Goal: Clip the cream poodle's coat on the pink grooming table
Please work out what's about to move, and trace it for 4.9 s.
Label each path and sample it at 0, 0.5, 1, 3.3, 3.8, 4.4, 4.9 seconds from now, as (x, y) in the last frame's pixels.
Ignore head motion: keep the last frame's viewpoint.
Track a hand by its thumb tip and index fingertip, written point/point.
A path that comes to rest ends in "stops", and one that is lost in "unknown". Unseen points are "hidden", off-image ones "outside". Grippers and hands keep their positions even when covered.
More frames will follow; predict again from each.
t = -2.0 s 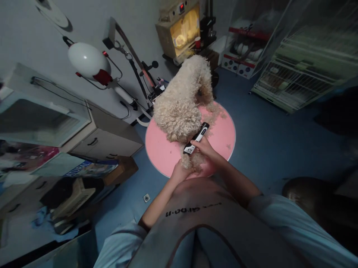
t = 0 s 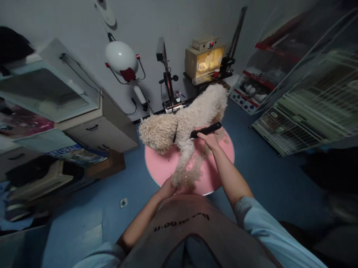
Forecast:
black electric hair clipper: (206, 130) (199, 131) (207, 133) (194, 156) (189, 142) (191, 145) (193, 146)
left hand: (186, 177)/(188, 170) (177, 183)/(180, 175) (175, 190)/(179, 182) (174, 190)/(178, 183) (173, 186)/(178, 179) (171, 186)/(175, 182) (171, 185)/(176, 181)
right hand: (198, 133)/(201, 129) (193, 134)/(195, 131) (200, 137)/(201, 133) (192, 154)/(189, 159) (187, 142)/(188, 136) (189, 146)/(188, 138) (191, 145)/(187, 140)

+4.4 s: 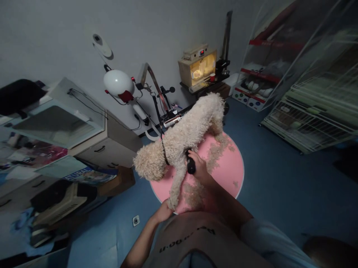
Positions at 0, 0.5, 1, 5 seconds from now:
black electric hair clipper: (190, 162) (192, 163) (199, 159) (226, 136)
right hand: (188, 163)/(185, 155) (190, 162)/(185, 157) (197, 158)/(193, 153) (220, 134)/(219, 133)

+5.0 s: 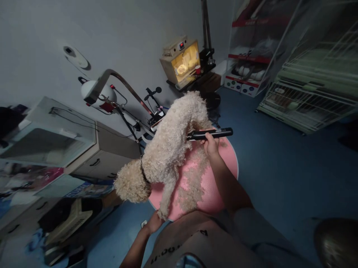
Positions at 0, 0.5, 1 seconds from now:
black electric hair clipper: (210, 134) (210, 145) (207, 144)
right hand: (204, 134)/(203, 132) (203, 143)/(201, 143) (201, 144)/(199, 143)

